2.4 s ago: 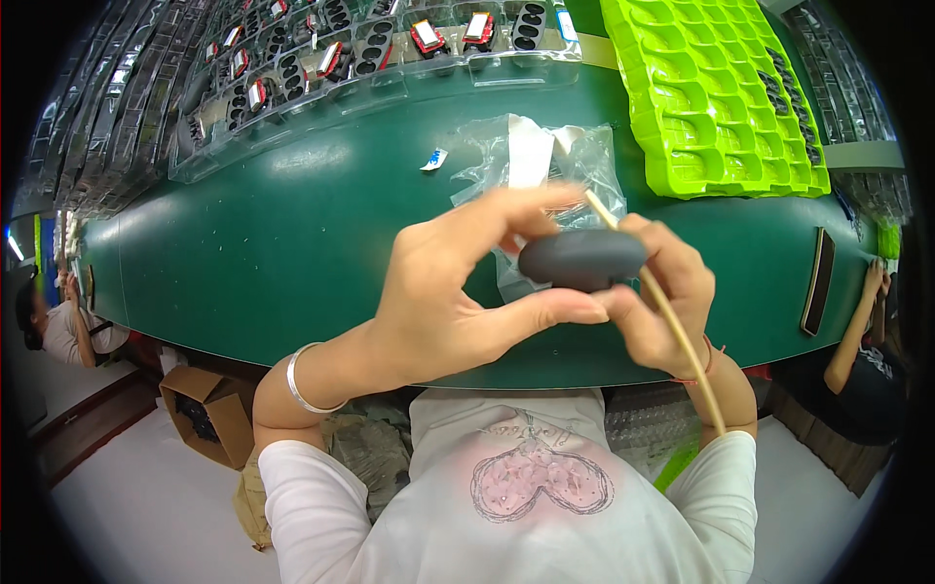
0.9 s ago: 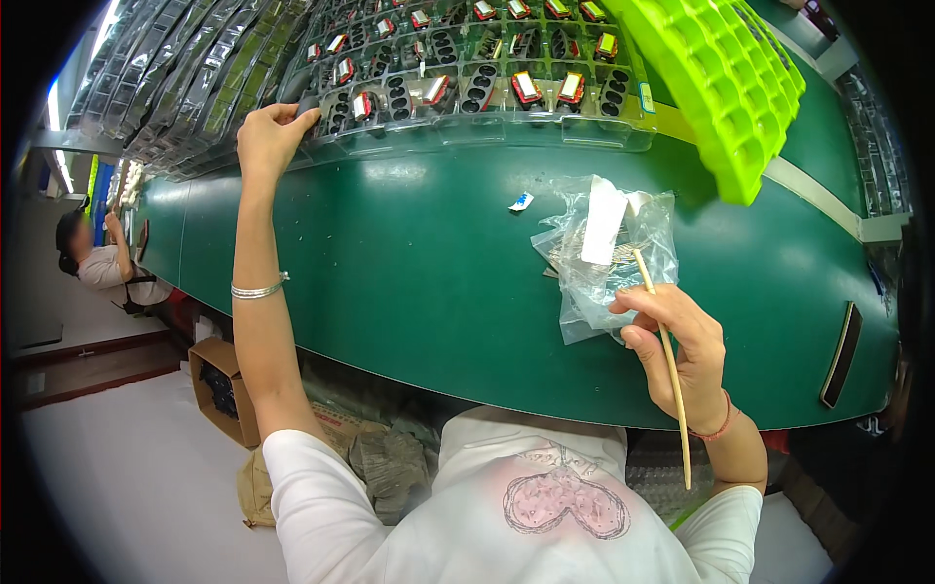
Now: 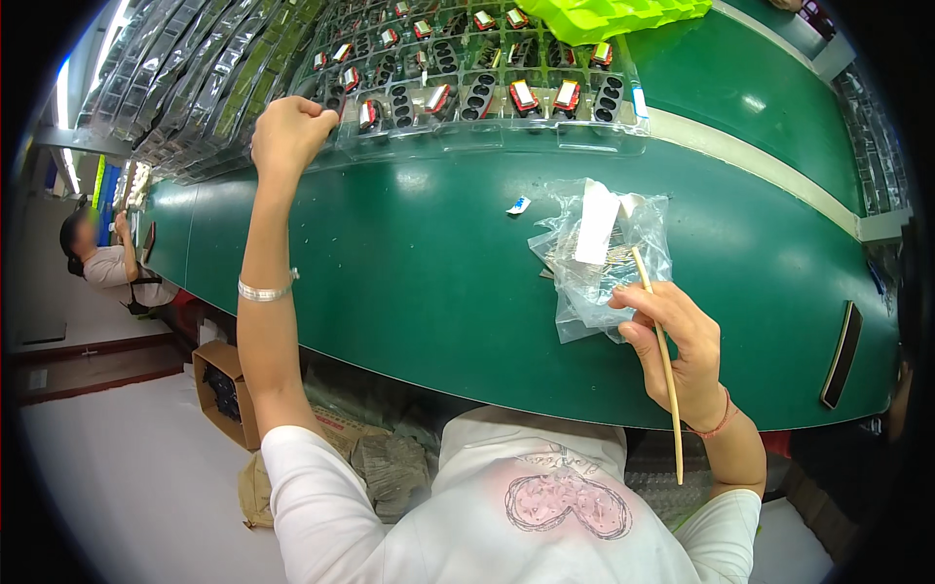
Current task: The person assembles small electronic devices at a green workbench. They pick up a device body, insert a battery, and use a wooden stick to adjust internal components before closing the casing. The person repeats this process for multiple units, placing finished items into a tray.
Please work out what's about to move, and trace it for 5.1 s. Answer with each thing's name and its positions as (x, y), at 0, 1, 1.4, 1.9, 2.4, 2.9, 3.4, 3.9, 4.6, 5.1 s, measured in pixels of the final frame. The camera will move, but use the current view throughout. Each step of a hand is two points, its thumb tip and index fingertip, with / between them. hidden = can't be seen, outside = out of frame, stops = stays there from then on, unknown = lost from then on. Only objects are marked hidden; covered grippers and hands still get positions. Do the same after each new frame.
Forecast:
wooden stick: (666, 361) (724, 322) (717, 336) (709, 346) (717, 349) (787, 313) (745, 106) (704, 49) (752, 252) (752, 271)
black device body with battery: (335, 112) (646, 311) (654, 294) (628, 319) (636, 317) (621, 300) (611, 280) (610, 289) stops
dark gray oval lid: hidden hidden hidden hidden hidden hidden (701, 23) (700, 23) (747, 198) (737, 226)
left hand: (332, 115)/(319, 115) (633, 313)/(636, 305) (627, 317)/(639, 263) (626, 320)/(631, 293) (633, 319)/(645, 291) (601, 338)/(614, 277) (595, 313)/(607, 268) (592, 322)/(608, 277) (584, 327)/(598, 278) (594, 318)/(594, 273)
right hand: (626, 321)/(623, 294) (670, 320)/(657, 250) (641, 321)/(676, 244) (648, 310)/(641, 283) (671, 299)/(650, 268) (770, 223)/(739, 205) (728, 82)/(734, 73) (693, 36)/(703, 26) (739, 220)/(748, 208) (711, 259)/(726, 212)

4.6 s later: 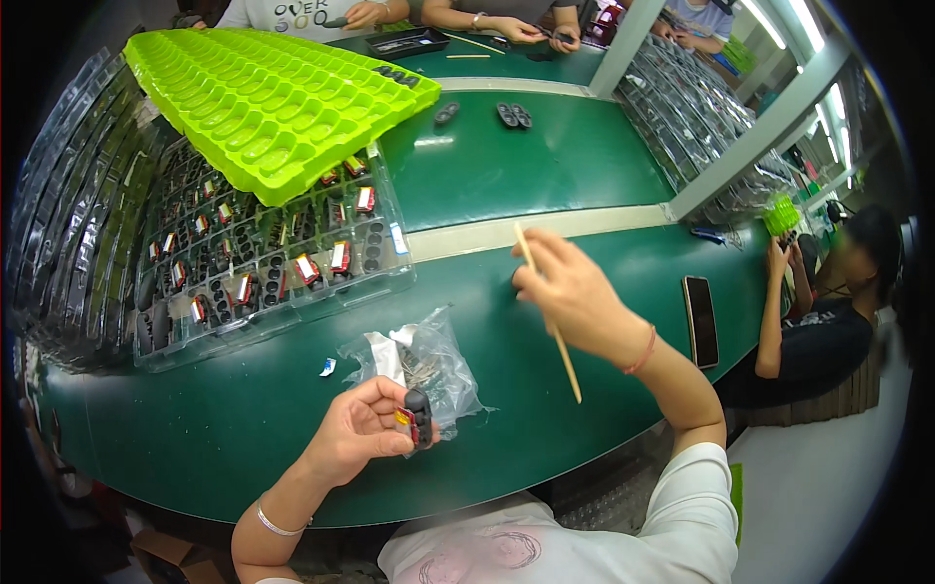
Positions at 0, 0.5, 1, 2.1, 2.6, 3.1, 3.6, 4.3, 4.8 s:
wooden stick: (549, 314) (557, 329) (582, 320) (556, 343) (545, 391) (528, 392) (521, 396) (526, 403) (518, 414)
black device body with battery: (415, 419) (418, 416) (423, 415) (416, 407) (443, 424) (426, 415) (422, 409) (421, 411) (426, 417)
dark gray oval lid: (519, 280) (517, 309) (516, 311) (493, 303) (452, 384) (459, 378) (451, 383) (454, 396) (450, 404)
left hand: (411, 447)/(411, 403) (415, 438)/(408, 400) (420, 438)/(415, 399) (420, 438)/(403, 392) (442, 448)/(423, 407) (433, 453)/(415, 400) (415, 432)/(418, 394) (419, 433)/(415, 392) (430, 439)/(419, 401)
right hand: (529, 293)/(531, 281) (514, 338)/(511, 294) (541, 290)/(537, 276) (516, 321)/(524, 311) (479, 388)/(474, 356) (469, 397)/(461, 347) (465, 402)/(451, 359) (465, 413)/(451, 372) (457, 427)/(444, 380)

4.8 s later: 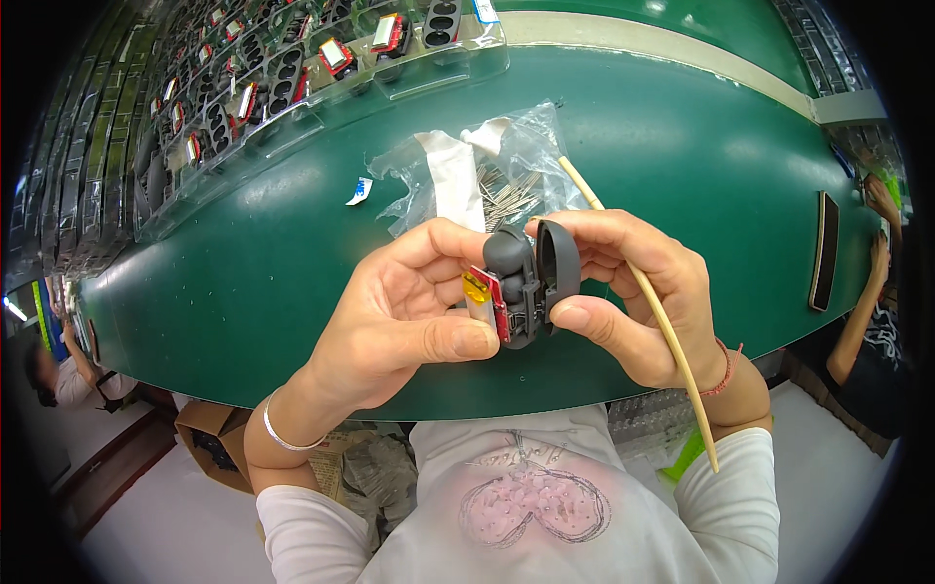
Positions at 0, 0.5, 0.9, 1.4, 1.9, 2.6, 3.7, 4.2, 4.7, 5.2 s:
wooden stick: (659, 310) (663, 308) (654, 314) (649, 315) (653, 335) (636, 316) (656, 291) (671, 293) (666, 294) (681, 274)
black device body with battery: (504, 289) (502, 300) (500, 309) (502, 314) (507, 352) (490, 326) (456, 282) (485, 322) (484, 320) (476, 304)
dark gray oval lid: (557, 273) (562, 272) (553, 285) (545, 289) (517, 325) (494, 291) (458, 241) (488, 280) (486, 276) (476, 261)
thin metal hinge pin: hidden hidden hidden hidden hidden hidden (539, 242) (532, 291) (527, 285) (522, 263)
left hand: (507, 339)/(492, 256) (487, 371)/(491, 261) (483, 393)/(490, 279) (492, 384)/(497, 295) (514, 385)/(520, 258) (507, 365)/(467, 271) (491, 330)/(433, 225) (508, 373)/(468, 265) (508, 374)/(461, 263) (508, 348)/(448, 258)
right hand: (551, 310)/(541, 223) (555, 332)/(547, 227) (551, 340)/(543, 240) (548, 336)/(529, 239) (544, 342)/(512, 284) (537, 316)/(530, 250) (556, 259)/(553, 249) (558, 299)/(566, 275) (552, 291)/(565, 271) (645, 284)/(611, 145)

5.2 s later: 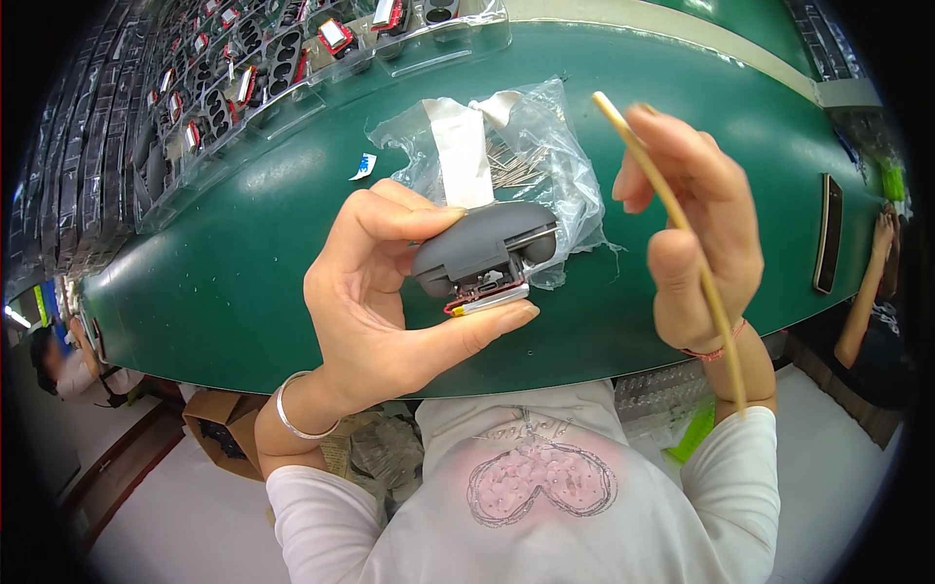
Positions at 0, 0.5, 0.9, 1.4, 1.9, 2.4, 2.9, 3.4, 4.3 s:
wooden stick: (692, 245) (652, 177) (657, 180) (654, 184) (638, 178) (628, 181) (631, 181) (649, 203) (704, 187)
black device body with battery: (485, 277) (489, 284) (494, 285) (503, 282) (504, 282) (504, 282) (503, 280) (513, 286) (498, 288)
dark gray oval lid: (485, 234) (490, 239) (494, 241) (498, 237) (497, 237) (495, 235) (494, 234) (507, 246) (493, 240)
thin metal hinge pin: (532, 235) (543, 240) (546, 242) (549, 238) (552, 237) (552, 234) (551, 235) hidden hidden
left hand: (517, 322)/(456, 231) (523, 337)/(458, 231) (524, 333)/(465, 231) (527, 321)/(476, 221) (522, 312)/(469, 219) (521, 309)/(466, 215) (521, 306)/(465, 217) (525, 308)/(478, 229) (510, 302)/(453, 222)
right hand: (658, 254)/(619, 117) (669, 152)/(615, 178) (671, 167)/(623, 186) (661, 182)/(618, 186) (656, 158)/(613, 184) (652, 164)/(605, 179) (646, 171)/(605, 181) (624, 213)/(610, 212) (669, 167)/(601, 150)

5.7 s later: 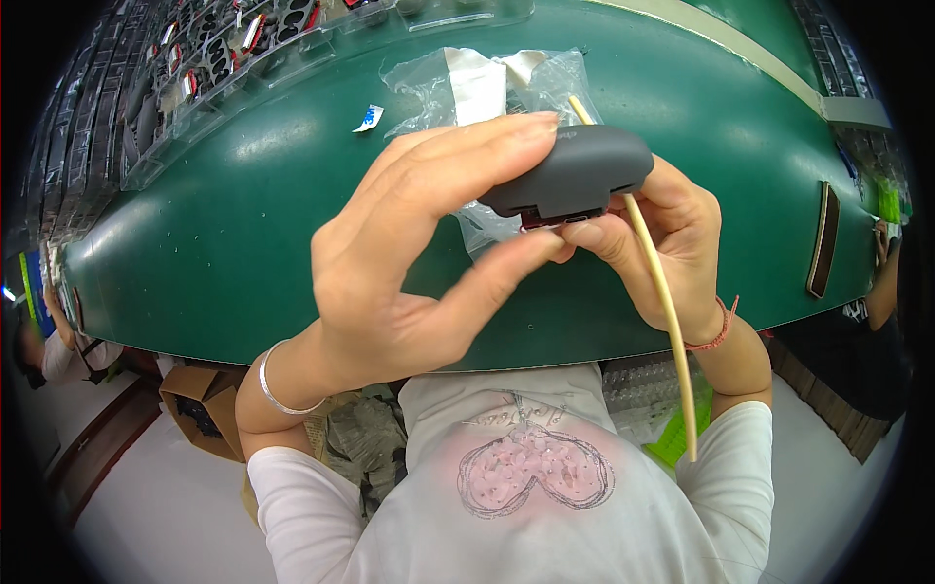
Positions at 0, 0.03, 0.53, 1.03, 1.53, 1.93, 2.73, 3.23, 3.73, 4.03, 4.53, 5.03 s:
wooden stick: (656, 272) (654, 274) (632, 282) (622, 292) (627, 280) (624, 275) (636, 276) (640, 273) (632, 274) (641, 270) (647, 268) (642, 253)
black device body with battery: (562, 218) (564, 218) (561, 231) (558, 251) (564, 239) (526, 239) (176, 101) hidden hidden hidden hidden hidden
dark gray oval lid: (570, 168) (568, 170) (561, 186) (569, 207) (572, 195) (527, 204) (176, 92) hidden hidden hidden (162, 100) (162, 100)
black device body with battery: (190, 85) (190, 85) (190, 85) (190, 85) (190, 85) (190, 85) (190, 85) (190, 85) (200, 79) (190, 41) (551, 137) (537, 161)
left hand: (520, 234)/(531, 144) (520, 235)/(528, 144) (510, 232)/(524, 158) (510, 249)/(534, 195) (517, 227)/(507, 126) (515, 253)/(518, 124) (177, 92)/(162, 103) (199, 65)/(184, 87) (210, 76)/(178, 97) (176, 55)/(185, 47) (481, 122)/(493, 135) (542, 204)/(527, 149)
right hand: (563, 233)/(557, 162) (565, 230)/(560, 161) (551, 242)/(544, 188) (551, 250)/(544, 201) (553, 247)/(560, 189) (553, 244)/(561, 177) (568, 229)/(560, 177) (575, 222)/(566, 172) (568, 228)/(563, 182) (577, 222)/(573, 175) (581, 216)/(578, 152) (570, 223)/(585, 165)

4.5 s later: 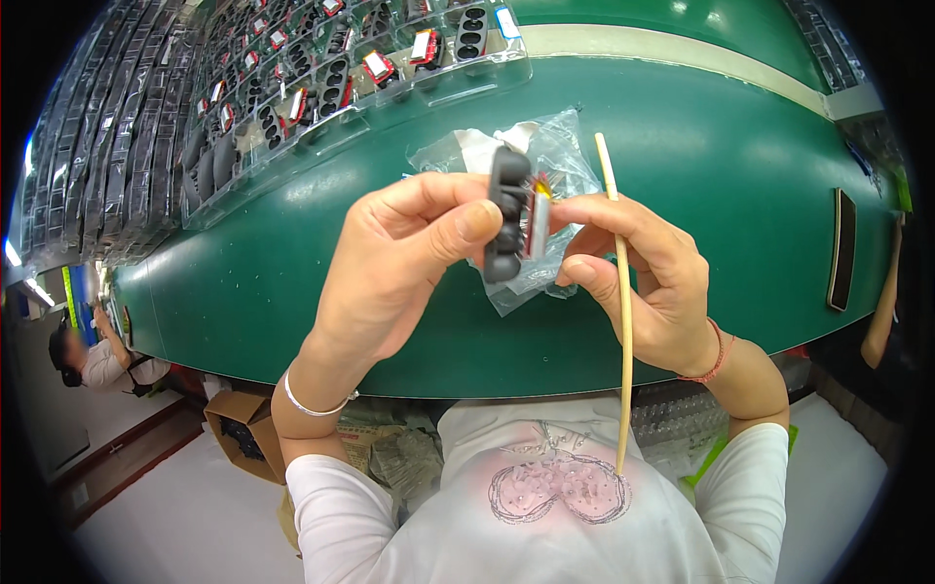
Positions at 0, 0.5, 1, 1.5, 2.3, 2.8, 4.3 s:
wooden stick: (625, 304) (620, 292) (632, 291) (657, 300) (659, 300) (712, 109) (717, 171)
black device body with battery: (516, 215) (523, 226) (532, 245) (526, 259) (515, 265) (471, 220) (527, 251)
left hand: (473, 203)/(489, 207) (526, 260)/(524, 211) (509, 252)/(533, 192) (497, 244)/(538, 209) (462, 229)/(562, 221) (421, 219)/(493, 179) (512, 260)/(533, 214)
right hand: (568, 264)/(560, 211) (561, 271)/(564, 224) (575, 260)/(577, 207) (595, 256)/(589, 218) (597, 262)/(589, 219) (657, 33)/(640, 40) (664, 141)/(674, 114)

